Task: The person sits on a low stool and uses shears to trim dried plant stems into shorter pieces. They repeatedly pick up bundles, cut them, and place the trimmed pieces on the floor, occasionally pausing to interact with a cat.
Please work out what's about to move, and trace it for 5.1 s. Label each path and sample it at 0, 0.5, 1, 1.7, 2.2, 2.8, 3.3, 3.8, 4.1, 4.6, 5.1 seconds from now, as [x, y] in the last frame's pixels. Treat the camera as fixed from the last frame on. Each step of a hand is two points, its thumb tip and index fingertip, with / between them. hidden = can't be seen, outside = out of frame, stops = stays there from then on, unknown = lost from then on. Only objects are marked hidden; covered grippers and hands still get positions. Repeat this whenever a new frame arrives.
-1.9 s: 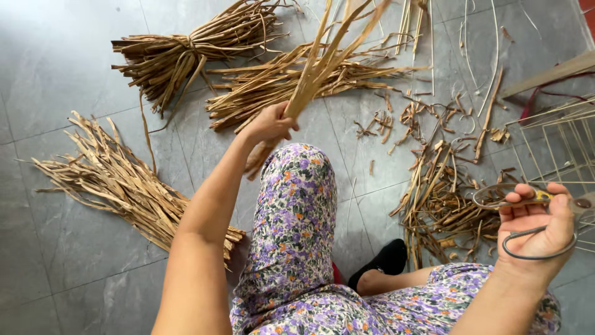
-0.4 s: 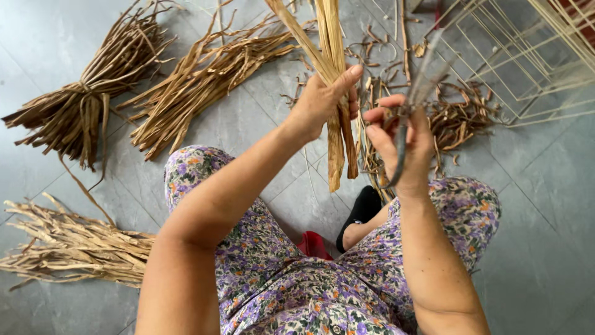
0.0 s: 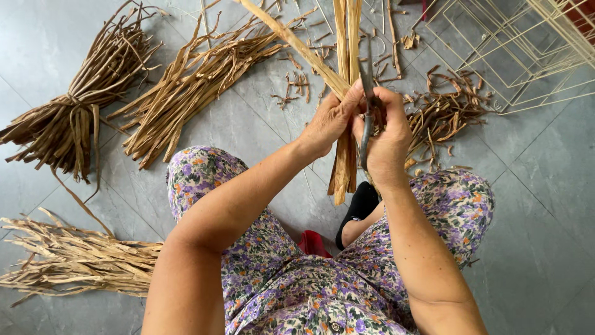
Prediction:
large metal shears: [368, 100] [388, 96] [373, 107] [310, 169] [311, 192] [451, 77] [430, 76] [458, 85] [466, 86] [355, 134] [364, 125]
small bunch of dried stems: [347, 88] [321, 82] [300, 65] [264, 71] [250, 76] [260, 59] [365, 89] [348, 89] [335, 85] [309, 78] [326, 83]
left hand: [359, 83]/[368, 99] [329, 55]/[339, 66] [316, 50]/[316, 51] outside/[262, 8] outside [264, 0]/[288, 10] [370, 98]/[375, 113] [362, 92]/[367, 100] [352, 87]/[351, 96] [331, 67]/[331, 75] [343, 87]/[347, 85]
right hand: [354, 114]/[370, 97] [356, 124]/[365, 107] [340, 127]/[357, 110] [297, 183]/[302, 169] [300, 207]/[307, 186] [413, 93]/[427, 79] [383, 92]/[408, 73] [420, 93]/[436, 78] [429, 93]/[445, 80] [337, 149]/[349, 130] [347, 139]/[355, 131]

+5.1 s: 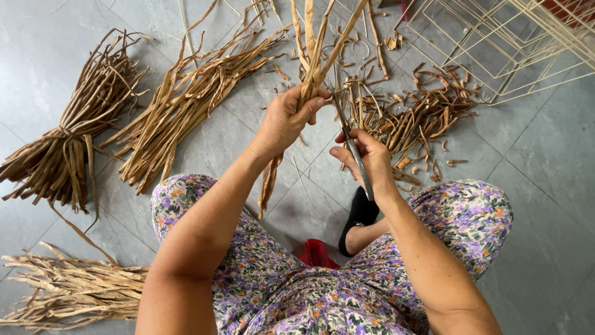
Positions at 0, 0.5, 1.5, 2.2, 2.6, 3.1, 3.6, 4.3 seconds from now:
large metal shears: [348, 135] [377, 122] [442, 123] [433, 123] [436, 127] [415, 127] [366, 117] [381, 130]
small bunch of dried stems: [305, 98] [303, 97] [319, 127] [322, 139] [312, 121] [329, 140] [313, 96] [364, 109]
left hand: [321, 100]/[327, 97] [319, 104]/[323, 100] [314, 137]/[316, 128] [315, 146]/[323, 135] [309, 136]/[318, 126] [322, 152]/[332, 142] [328, 111]/[335, 103] [371, 132]/[342, 66]
right hand: [331, 151]/[339, 142] [356, 139]/[360, 129] [422, 143]/[424, 123] [414, 148]/[419, 134] [415, 143]/[419, 122] [393, 141]/[396, 127] [339, 156]/[351, 122] [363, 111]/[361, 102]

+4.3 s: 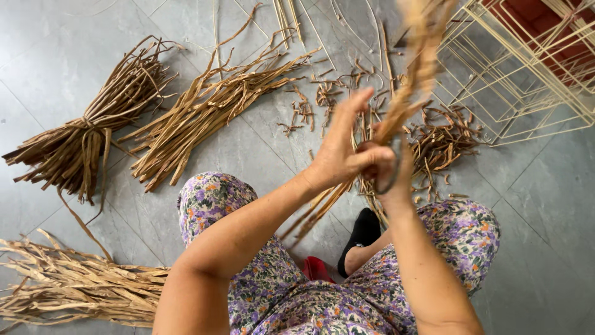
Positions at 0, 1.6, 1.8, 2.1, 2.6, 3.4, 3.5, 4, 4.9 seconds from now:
large metal shears: [394, 158] hidden hidden hidden [475, 143] [463, 144] [459, 143] [458, 135] [462, 123]
small bunch of dried stems: [381, 138] [47, 271] [82, 284] [92, 289] hidden hidden hidden hidden hidden
left hand: [389, 159]/[368, 97] [73, 260]/[51, 272] [137, 284]/[113, 305] [174, 288]/[136, 318] [175, 193]/[155, 180] [199, 157]/[185, 144] [193, 147]/[173, 126] [195, 136]/[173, 125] [197, 130]/[197, 118]

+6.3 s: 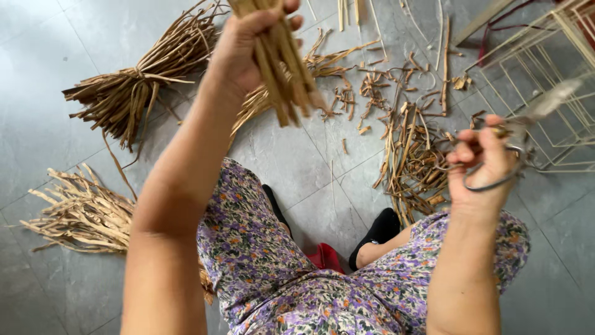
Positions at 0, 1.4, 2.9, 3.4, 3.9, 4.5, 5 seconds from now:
large metal shears: [511, 132] [479, 139] [480, 134] [399, 130] [356, 195] [339, 219] [444, 172]
thick bunch of dried stems with curled tips: [265, 37] [353, 60] [373, 72] [375, 85] [340, 84] [329, 81] [306, 63]
left hand: [274, 13]/[284, 4] [399, 77]/[397, 53] [406, 93]/[406, 78] [399, 104]/[409, 95] [357, 40]/[360, 41] [347, 26]/[360, 35] [328, 20]/[335, 29]
right hand: [486, 131]/[492, 120] [459, 137]/[451, 127] [449, 137]/[460, 126] [377, 150]/[398, 129] [343, 195]/[351, 187] [332, 225]/[338, 212] [420, 186]/[436, 163]

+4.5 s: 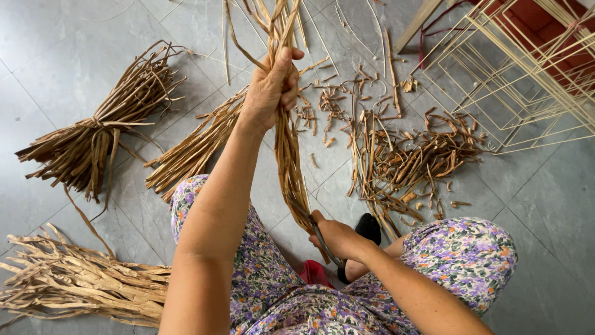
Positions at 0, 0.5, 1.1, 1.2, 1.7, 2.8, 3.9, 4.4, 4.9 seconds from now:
large metal shears: [317, 231] [403, 169] [431, 150] [435, 151] [435, 151] [448, 139] [445, 152] [451, 149] [441, 152]
thick bunch of dried stems with curled tips: [282, 102] [254, 89] [334, 117] [338, 117] [342, 127] [344, 112] [325, 118] [328, 120] [326, 123]
left hand: [284, 52]/[299, 58] [266, 50]/[276, 56] [338, 129]/[342, 138] [340, 131]/[344, 141] [346, 137]/[346, 153] [349, 126]/[353, 139] [327, 133]/[331, 146] [329, 135]/[330, 145] [326, 139]/[328, 140]
right hand: [311, 237]/[315, 224] [385, 185]/[394, 162] [406, 162]/[424, 144] [410, 162]/[427, 144] [409, 163]/[429, 146] [420, 153]/[435, 146] [419, 163]/[432, 143] [427, 160]/[435, 150] [417, 161]/[430, 145]

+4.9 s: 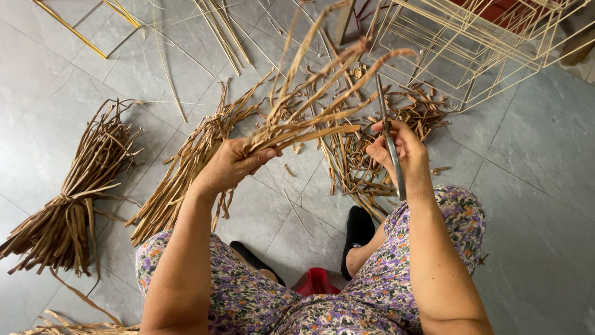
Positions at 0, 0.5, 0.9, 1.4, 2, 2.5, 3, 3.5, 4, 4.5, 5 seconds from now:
large metal shears: [388, 133] [392, 130] [398, 130] [399, 132] [391, 142] [332, 168] [344, 160] [371, 139] [392, 127] [401, 127] [401, 130]
thick bunch of dried stems with curled tips: [270, 138] [270, 135] [278, 145] [276, 145] [261, 128] [290, 138] [289, 137] [287, 143] [288, 144] [293, 151] [293, 154]
left hand: [274, 153]/[278, 153] [276, 152]/[278, 151] [281, 164]/[284, 158] [282, 162]/[283, 166] [276, 138]/[277, 149] [294, 150]/[287, 149] [293, 149]/[285, 142] [295, 152]/[287, 146] [292, 153]/[282, 145] [292, 160]/[288, 149] [293, 164]/[290, 153]
right hand: [368, 148]/[376, 129] [372, 148]/[379, 133] [379, 146]/[388, 125] [379, 147]/[386, 132] [368, 157]/[375, 131] [321, 190]/[327, 158] [331, 181]/[337, 158] [351, 160]/[361, 139] [373, 145]/[377, 130] [382, 137]/[388, 127] [382, 143]/[391, 125]

